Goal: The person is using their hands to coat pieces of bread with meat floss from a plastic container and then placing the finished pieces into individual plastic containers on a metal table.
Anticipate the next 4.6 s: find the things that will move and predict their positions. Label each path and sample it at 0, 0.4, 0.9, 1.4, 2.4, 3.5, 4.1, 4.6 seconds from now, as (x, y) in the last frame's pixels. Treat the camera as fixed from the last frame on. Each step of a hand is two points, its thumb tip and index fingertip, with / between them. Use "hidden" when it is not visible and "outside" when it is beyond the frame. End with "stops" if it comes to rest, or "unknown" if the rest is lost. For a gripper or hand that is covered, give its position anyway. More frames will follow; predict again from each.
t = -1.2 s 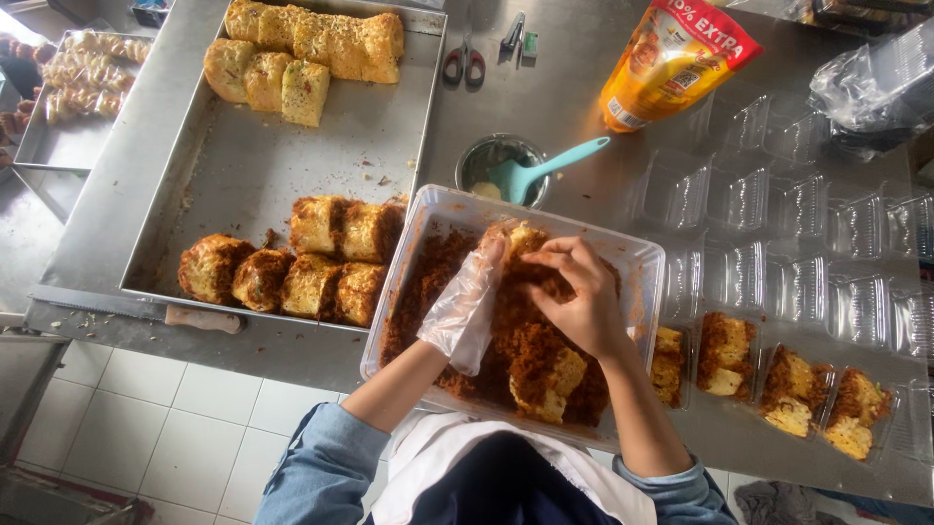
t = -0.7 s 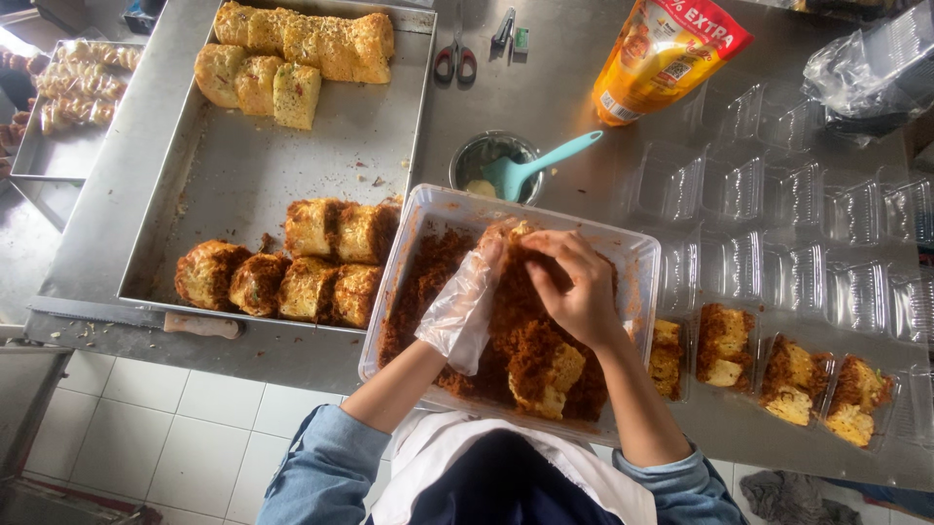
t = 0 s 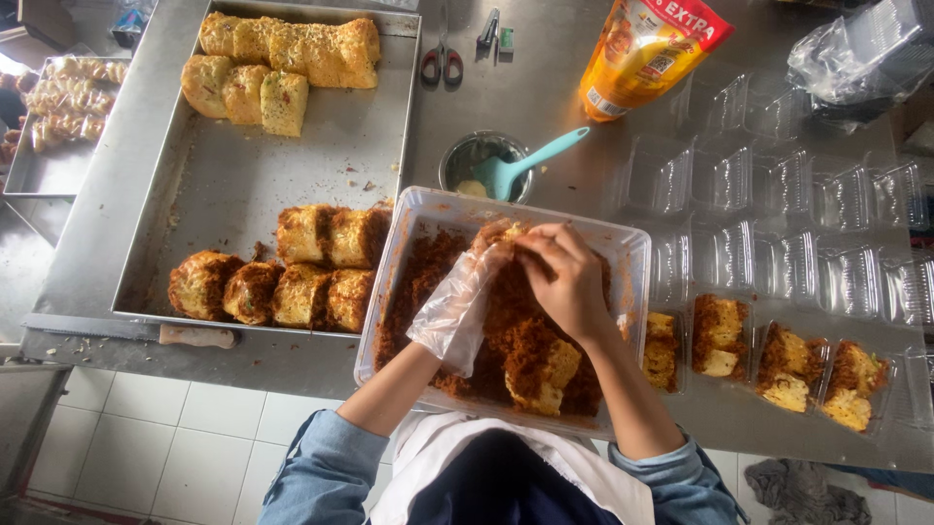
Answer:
floss-coated bread roll piece: (505, 260) (512, 260) (498, 249) (500, 248) (463, 234) (471, 241) (489, 253) (495, 259)
left hand: (501, 246)/(506, 226) (439, 241)/(483, 234) (496, 292)/(488, 233) (509, 288)/(476, 224) (423, 216)/(436, 201) (430, 228)/(445, 217) (453, 229)/(458, 224) (454, 232)/(460, 225)
right hand: (523, 251)/(518, 238) (531, 240)/(526, 232) (497, 310)/(503, 297) (520, 277)/(513, 268) (527, 270)/(510, 250) (484, 281)/(483, 268) (512, 229)/(513, 218) (513, 230)/(510, 218)

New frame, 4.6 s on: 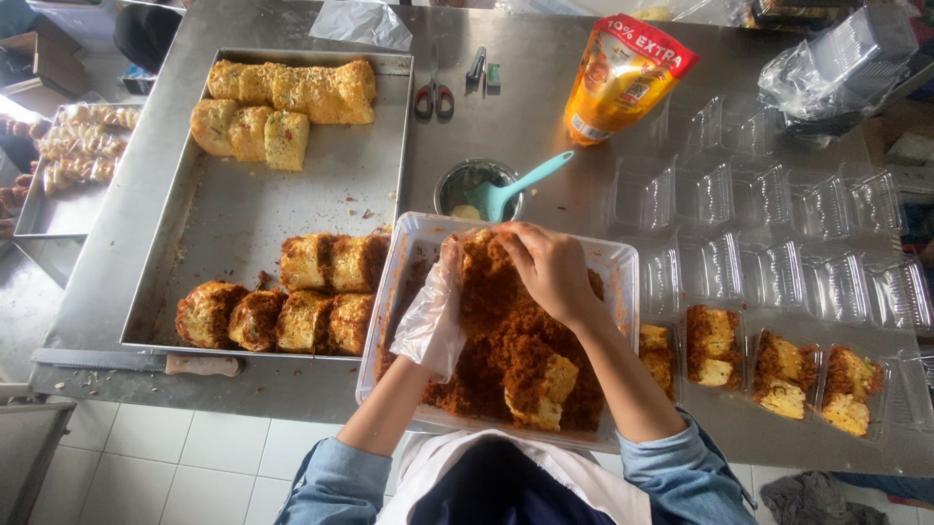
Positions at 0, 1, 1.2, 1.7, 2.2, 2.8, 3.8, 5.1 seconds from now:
floss-coated bread roll piece: (486, 271) (484, 274) (484, 272) (491, 273) (488, 273) (484, 272) (467, 272) (449, 259)
left hand: (446, 246)/(453, 242) (444, 249)/(451, 247) (440, 252)/(451, 241) (482, 256)/(471, 243) (439, 259)/(464, 244) (469, 254)/(459, 239) (457, 257)/(457, 239) (424, 241)/(453, 238)
right hand: (502, 243)/(498, 232) (490, 251)/(487, 243) (506, 242)/(500, 233) (512, 234)/(504, 230) (492, 246)/(499, 239) (506, 236)/(504, 233) (487, 259)/(478, 238) (459, 282)/(449, 264)

